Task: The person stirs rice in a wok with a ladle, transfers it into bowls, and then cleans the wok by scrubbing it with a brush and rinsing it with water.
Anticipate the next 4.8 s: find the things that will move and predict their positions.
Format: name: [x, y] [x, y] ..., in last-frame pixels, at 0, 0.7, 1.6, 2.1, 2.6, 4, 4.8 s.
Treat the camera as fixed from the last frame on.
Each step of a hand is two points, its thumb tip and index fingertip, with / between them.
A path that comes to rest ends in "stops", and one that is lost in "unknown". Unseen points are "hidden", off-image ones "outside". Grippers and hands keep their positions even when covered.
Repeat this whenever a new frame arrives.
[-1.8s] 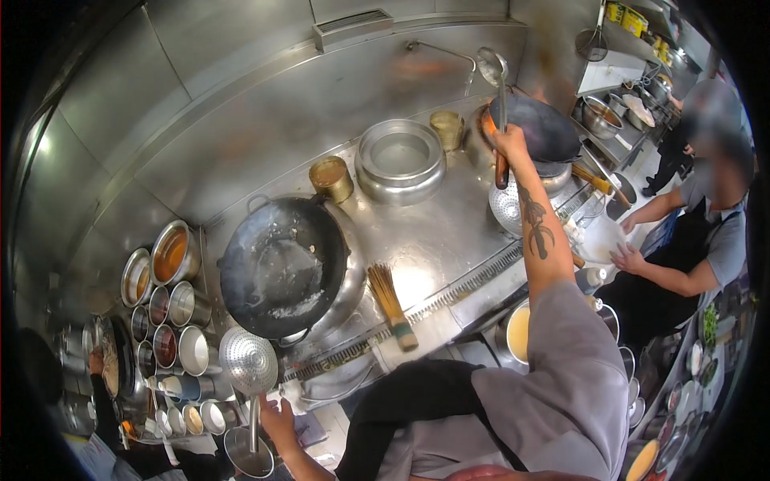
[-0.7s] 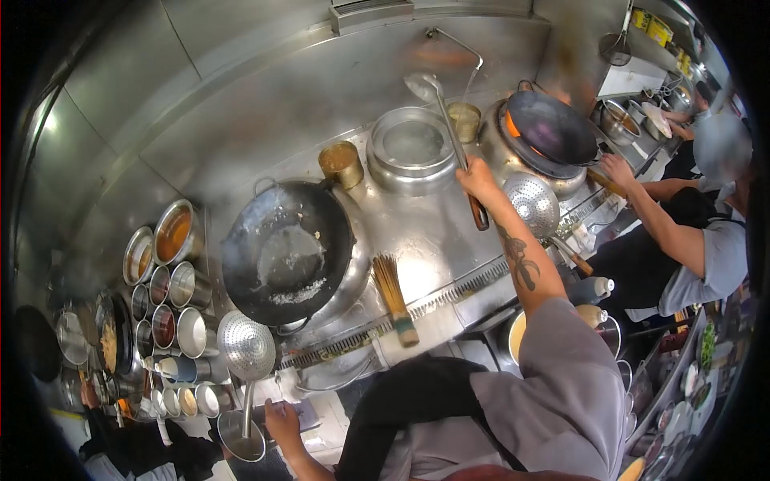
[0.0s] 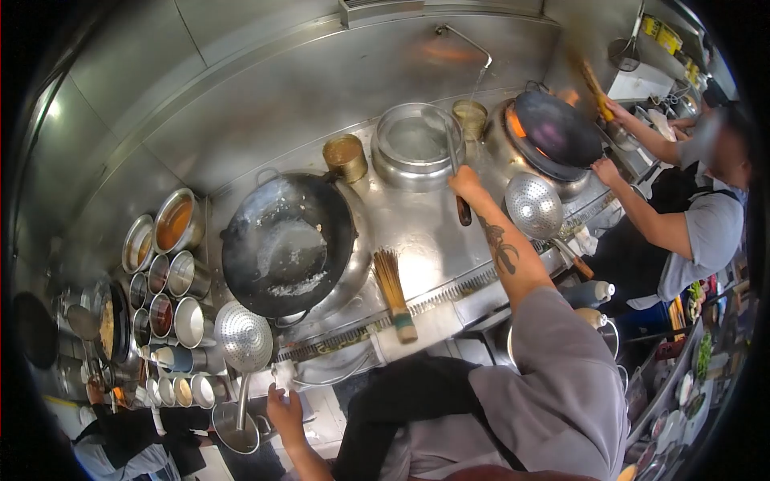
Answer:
long steel ladle with wooden handle: [454, 159] [364, 198] [389, 154] [432, 163] [349, 231] [241, 311] [237, 329]
bamboo wok brush: [393, 296] [393, 296] [393, 296] [393, 296] [393, 296] [410, 267] [286, 267]
left hand: [292, 393]/[274, 384] [298, 324]/[293, 321] [299, 323]/[293, 319] [290, 394]/[281, 389] [296, 377]/[289, 369] [240, 359]/[241, 344] [227, 363]/[222, 355]
right hand: [451, 177]/[456, 177] [396, 206]/[376, 210] [405, 192]/[408, 181] [440, 165]/[435, 169] [378, 233]/[361, 238] [404, 293]/[409, 291] [299, 277]/[302, 267]

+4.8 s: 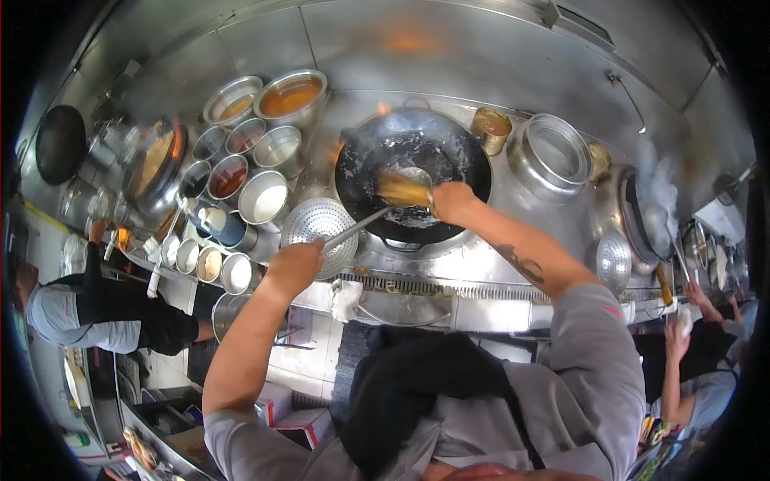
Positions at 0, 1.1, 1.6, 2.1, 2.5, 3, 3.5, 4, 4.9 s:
long steel ladle with wooden handle: [355, 227] [356, 223] [357, 223] [359, 225] [358, 223] [355, 216] [349, 212] [353, 214] [356, 238]
bamboo wok brush: [415, 194] [430, 191] [424, 199] [421, 190] [427, 200] [433, 168] [442, 179] [418, 180] [452, 166]
left hand: [321, 258]/[317, 247] [331, 248]/[327, 239] [331, 254]/[329, 240] [336, 251]/[334, 238] [332, 252]/[329, 237] [327, 239]/[328, 232] [314, 238]/[320, 220] [316, 232]/[319, 227] [327, 283]/[316, 287]
right hand: [437, 210]/[441, 203] [448, 198]/[454, 193] [445, 204]/[449, 197] [442, 204]/[446, 198] [444, 206]/[451, 202] [445, 191]/[452, 185] [453, 193]/[459, 188] [437, 195]/[444, 189] [466, 191]/[474, 181]

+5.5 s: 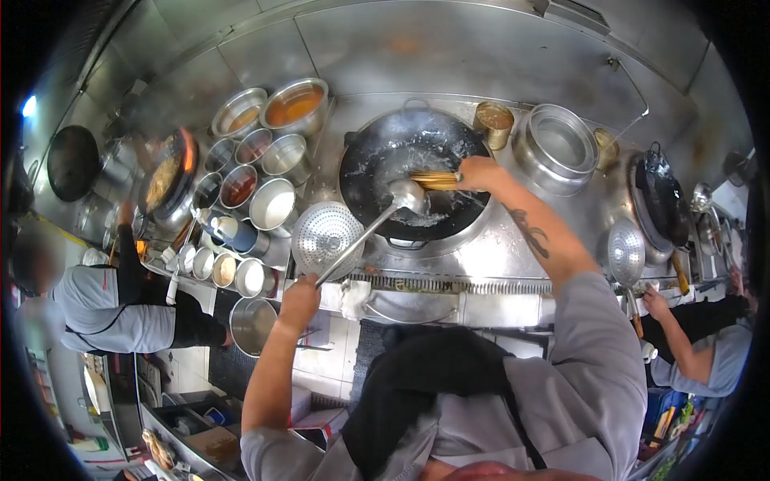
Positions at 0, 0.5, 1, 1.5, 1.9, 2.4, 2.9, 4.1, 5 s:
long steel ladle with wooden handle: [357, 242] [346, 228] [333, 233] [335, 237] [337, 236] [359, 238] [381, 242] [365, 233] [360, 229]
bamboo wok brush: [445, 180] [455, 169] [433, 173] [464, 191] [458, 181] [456, 183] [445, 186] [461, 135] [466, 175]
left hand: [321, 289]/[314, 284] [310, 272]/[303, 269] [312, 273]/[307, 270] [304, 275]/[300, 268] [309, 282]/[304, 280] [338, 289]/[330, 291] [380, 274]/[380, 277] [334, 276]/[328, 267] [315, 267]/[313, 262]
right hand: [459, 187]/[469, 178] [472, 186]/[481, 179] [459, 201]/[463, 196] [471, 197]/[479, 198] [470, 194]/[477, 198] [463, 191]/[474, 195] [461, 195]/[470, 192] [483, 156]/[488, 151] [482, 184]/[489, 175]

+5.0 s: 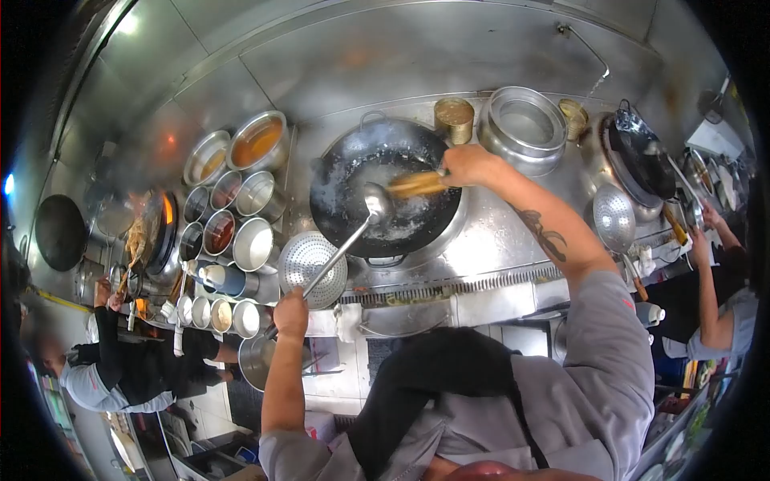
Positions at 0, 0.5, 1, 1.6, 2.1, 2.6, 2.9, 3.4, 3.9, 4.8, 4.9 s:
long steel ladle with wooden handle: [338, 255] [341, 258] [335, 253] [339, 254] [341, 240] [322, 225] [316, 240] [372, 220] [485, 250] [501, 264] [501, 264]
bamboo wok brush: [427, 183] [388, 183] [402, 177] [426, 193] [422, 143] [427, 157] [457, 122] [504, 190] [533, 245] [408, 211] [385, 225]
left hand: [302, 300]/[299, 295] [302, 304]/[299, 302] [317, 294]/[308, 294] [338, 295]/[331, 294] [314, 293]/[305, 293] [320, 290]/[314, 295] [298, 297]/[290, 303] [360, 290]/[352, 276] [486, 272]/[481, 260] [390, 356]/[402, 348] [379, 359]/[389, 352]
right hand: [445, 188]/[452, 177] [409, 186]/[418, 182] [421, 190]/[431, 184] [442, 196]/[454, 195] [448, 147]/[452, 149] [461, 161]/[456, 166] [487, 154]/[477, 156] [513, 218]/[512, 219] [538, 253]/[530, 264] [445, 227]/[441, 206] [419, 234]/[416, 218]

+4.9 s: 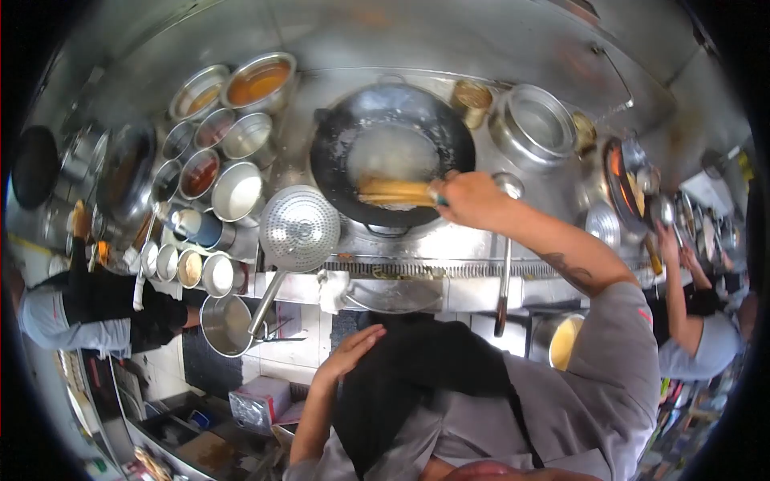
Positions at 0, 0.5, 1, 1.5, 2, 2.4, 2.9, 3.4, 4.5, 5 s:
bamboo wok brush: [407, 192] [365, 138] [421, 160] [425, 154] [359, 184] [397, 203] [376, 175] [412, 201] [376, 129] [403, 171]
left hand: [372, 337]/[380, 329] [340, 415]/[343, 419] [331, 390]/[334, 392] [336, 396]/[337, 396] [338, 399]/[340, 397] [330, 388]/[333, 386] [347, 413]/[349, 414] [334, 397]/[337, 395] [337, 401]/[341, 402] [340, 401]/[344, 400]
right hand: [443, 208]/[441, 192] [373, 153]/[383, 149] [434, 181]/[441, 172] [445, 167]/[452, 157] [385, 196]/[389, 187] [422, 198]/[419, 189] [399, 182]/[407, 175] [427, 194]/[445, 180] [389, 144]/[400, 143] [418, 192]/[429, 183]

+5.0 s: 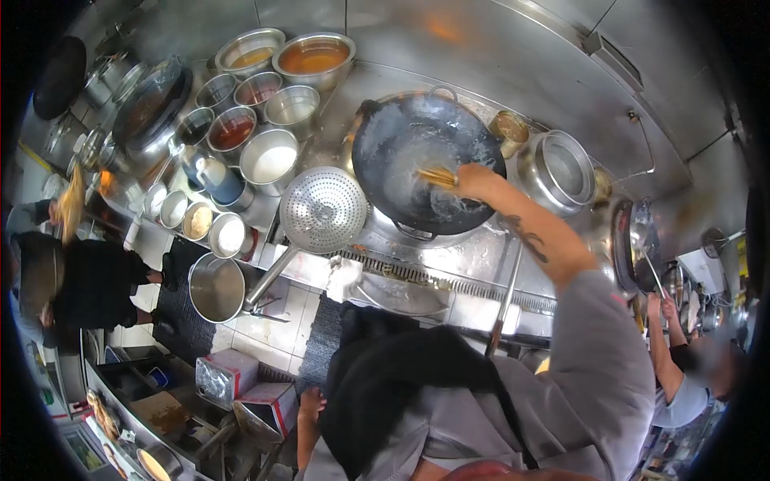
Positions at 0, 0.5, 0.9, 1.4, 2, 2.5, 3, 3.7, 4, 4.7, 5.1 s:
bamboo wok brush: [445, 180] [478, 190] [403, 150] [437, 187] [454, 144] [442, 157] [459, 188] [451, 171] [449, 199] [410, 153] [460, 180]
left hand: [318, 391]/[321, 391] [320, 394]/[318, 392] [323, 392]/[327, 395] [321, 380]/[323, 378] [326, 407]/[322, 405] [320, 383]/[319, 379] [313, 380]/[316, 379] [319, 382]/[322, 386] [318, 373]/[318, 366] [325, 377]/[322, 367] [335, 320]/[325, 305]
right hand: [455, 203]/[466, 198] [493, 203]/[498, 193] [417, 173]/[424, 173] [454, 202]/[462, 195] [461, 163]/[469, 160] [451, 181]/[459, 177] [476, 199]/[483, 194] [460, 185]/[468, 181] [466, 210]/[475, 207] [419, 172]/[425, 178] [465, 202]/[471, 199]

